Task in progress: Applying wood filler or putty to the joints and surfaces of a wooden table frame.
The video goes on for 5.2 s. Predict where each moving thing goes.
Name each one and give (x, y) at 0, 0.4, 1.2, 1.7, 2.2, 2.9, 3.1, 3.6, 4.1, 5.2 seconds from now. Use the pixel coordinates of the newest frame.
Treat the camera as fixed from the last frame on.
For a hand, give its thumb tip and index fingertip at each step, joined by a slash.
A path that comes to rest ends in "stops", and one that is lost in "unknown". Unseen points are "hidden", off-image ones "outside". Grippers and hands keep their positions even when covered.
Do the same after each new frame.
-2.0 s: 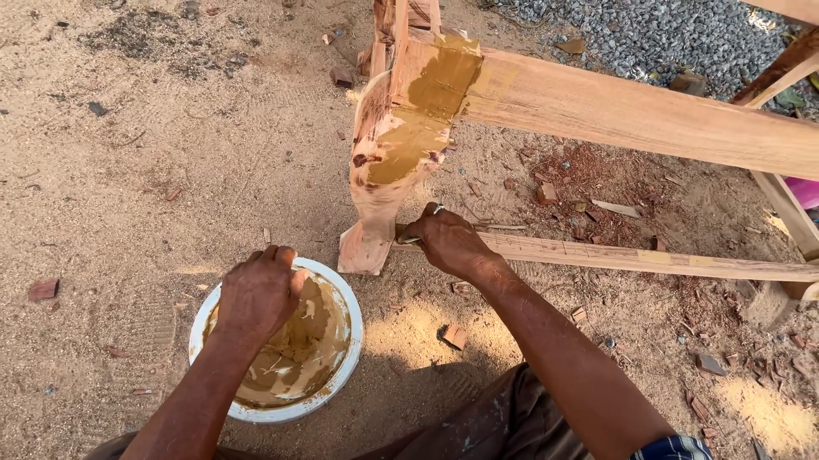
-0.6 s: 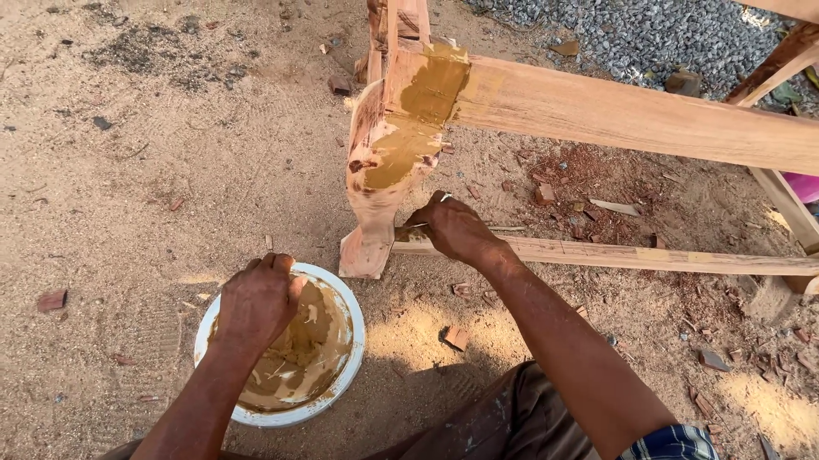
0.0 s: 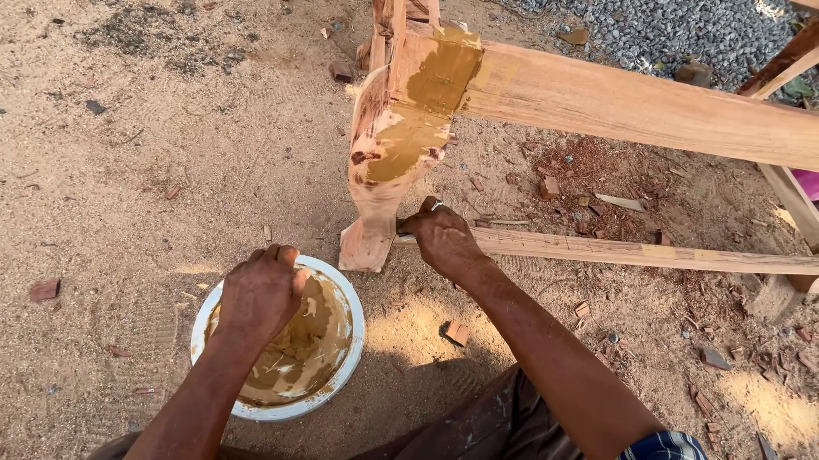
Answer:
blue and white putty scraper: (404, 229) (406, 233) (444, 193) (440, 199) (438, 214) (427, 225) (423, 224) (427, 229) (427, 214) (443, 208)
left hand: (301, 276)/(287, 262) (302, 274)/(287, 265) (299, 277)/(287, 266) (298, 284)/(283, 271) (295, 282)/(286, 268) (300, 280)/(289, 266) (298, 278)/(290, 266) (286, 274)/(288, 258) stops
right hand: (434, 226)/(398, 225) (435, 234)/(405, 237) (449, 201)/(448, 188) (449, 202)/(440, 193) (459, 225)/(447, 214) (451, 228)/(431, 229) (448, 225)/(425, 227) (451, 220)/(448, 228) (439, 205)/(422, 216) (460, 204)/(444, 203)

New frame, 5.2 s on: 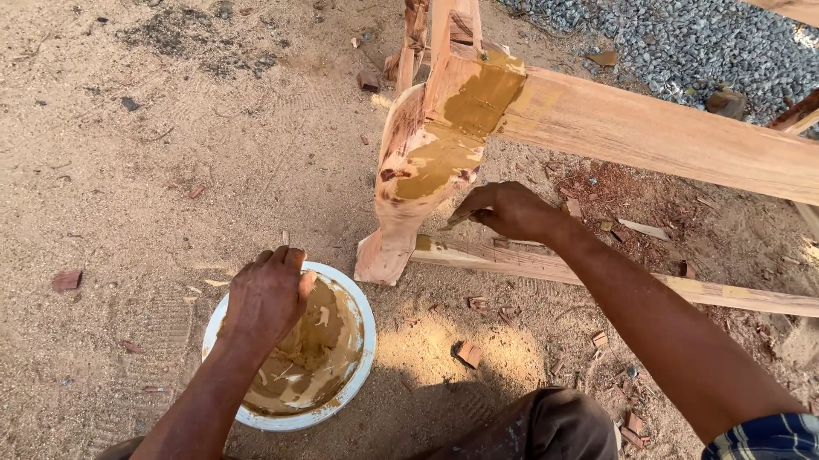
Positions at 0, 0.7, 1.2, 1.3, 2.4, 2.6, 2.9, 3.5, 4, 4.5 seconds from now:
blue and white putty scraper: (452, 225) (457, 191) hidden hidden (470, 228) (471, 220) (472, 206) (501, 221) (484, 228) (458, 231)
left hand: (286, 280)/(292, 267) (303, 281)/(295, 266) (297, 279)/(295, 268) (296, 280)/(296, 268) (318, 273)/(304, 262) (320, 272)/(307, 262) (322, 272)/(309, 261) (305, 278)/(291, 263) (307, 277)/(292, 262) (317, 273)/(302, 258)
right hand: (469, 222)/(453, 220) (448, 210)/(470, 206) (449, 216)/(466, 218) (450, 217)/(457, 217) (472, 230)/(475, 233) (471, 215)/(481, 220) (478, 209)/(469, 209) (504, 233)/(504, 224) (489, 232)/(488, 228) (462, 234)/(468, 231)

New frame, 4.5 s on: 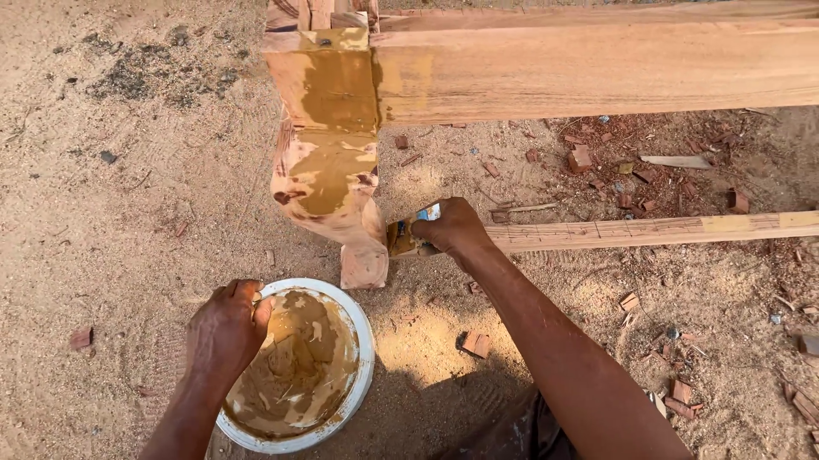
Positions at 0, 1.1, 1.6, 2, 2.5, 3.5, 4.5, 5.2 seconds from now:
blue and white putty scraper: (411, 230) (381, 219) (428, 207) (403, 214) (406, 214) (408, 196) (389, 198) (407, 221)
left hand: (269, 303)/(254, 289) (267, 290)/(252, 273) (264, 291)/(252, 277) (270, 291)/(257, 281) (274, 287)/(261, 276) stops
right hand: (414, 233)/(423, 227) (378, 230)/(399, 223) (431, 218)/(459, 202) (401, 218)/(415, 213) (403, 220)/(416, 213) (412, 199)/(431, 189) (389, 205)/(401, 197) (406, 222)/(417, 218)

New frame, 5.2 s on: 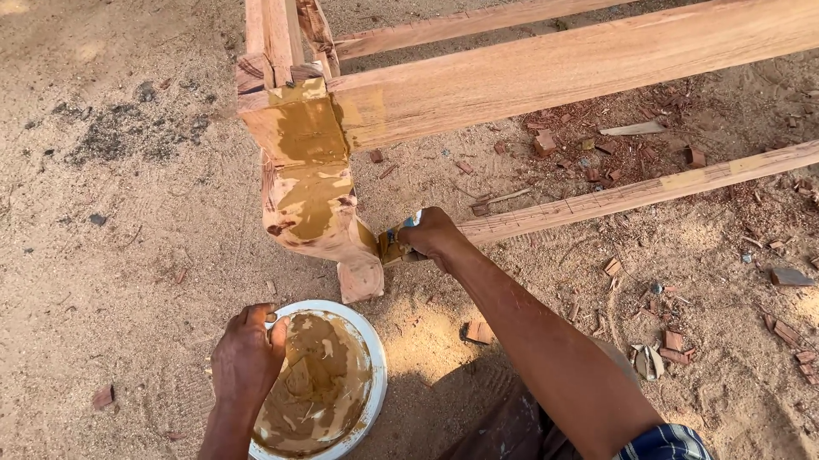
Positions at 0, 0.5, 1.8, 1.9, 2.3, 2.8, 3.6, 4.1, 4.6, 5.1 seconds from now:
blue and white putty scraper: (398, 238) (398, 239) (393, 230) (387, 225) (414, 203) (428, 297) (381, 283) (368, 291) (367, 285) (395, 282)
small putty-stained blade: (270, 322) (272, 319) (271, 319) (271, 319) (265, 323) (266, 323) (249, 316) (242, 314) (248, 314) (251, 316)
left hand: (286, 323)/(269, 313) (285, 321)/(269, 311) (283, 319)/(268, 307) (283, 320)/(268, 308) (279, 321)/(262, 306) (279, 324)/(262, 310) (264, 317)/(249, 305) (257, 313)/(241, 303) (262, 316)/(248, 305) (265, 316)/(248, 307)
right hand: (397, 239)/(408, 234) (396, 242)/(401, 236) (392, 230)/(414, 218) (388, 224)/(408, 213) (417, 202)/(420, 197) (432, 301)/(432, 296) (370, 287)/(379, 272) (359, 300)/(363, 282) (358, 311)/(357, 291) (399, 295)/(400, 283)

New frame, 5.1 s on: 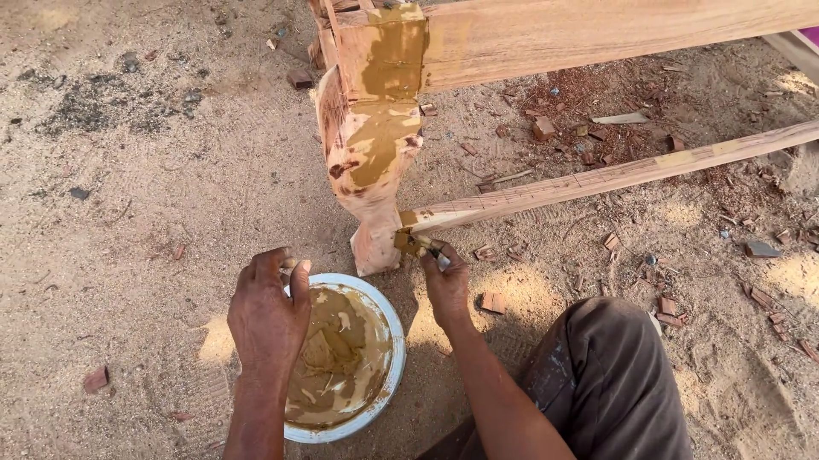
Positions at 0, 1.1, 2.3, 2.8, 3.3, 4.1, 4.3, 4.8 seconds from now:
blue and white putty scraper: (417, 245) (424, 253) (398, 260) (432, 267) (427, 263) (418, 264) stops
right hand: (421, 258)/(422, 245) (419, 258)/(424, 248) (399, 271)/(392, 260) (436, 276)/(439, 267) (424, 280)/(428, 266) (414, 279)/(417, 270) (410, 280)/(413, 271) (414, 284)/(416, 276)

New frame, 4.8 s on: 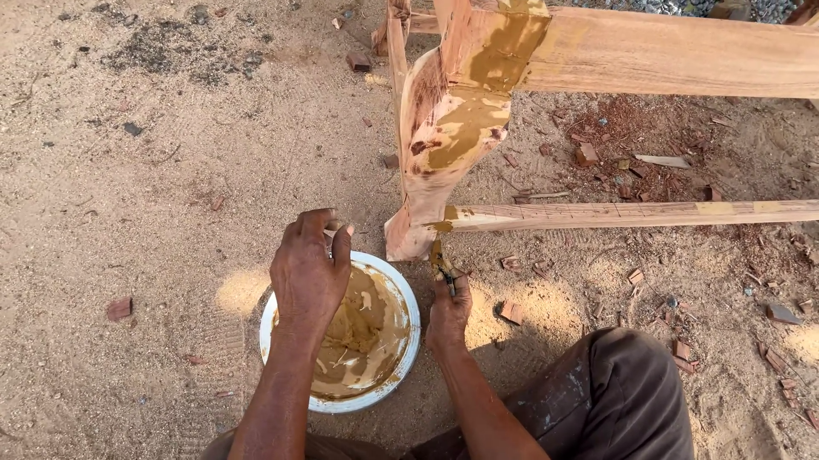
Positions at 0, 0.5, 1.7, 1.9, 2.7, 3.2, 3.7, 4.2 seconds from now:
blue and white putty scraper: (442, 264) (437, 262) (472, 255) (469, 254) (470, 249) stops
right hand: (437, 278)/(441, 271) (430, 277)/(434, 269) (477, 262)/(476, 258) (476, 261)/(472, 257) (477, 258)/(475, 249) (478, 247)/(479, 240) (477, 240)/(480, 235) (476, 249)/(481, 241)

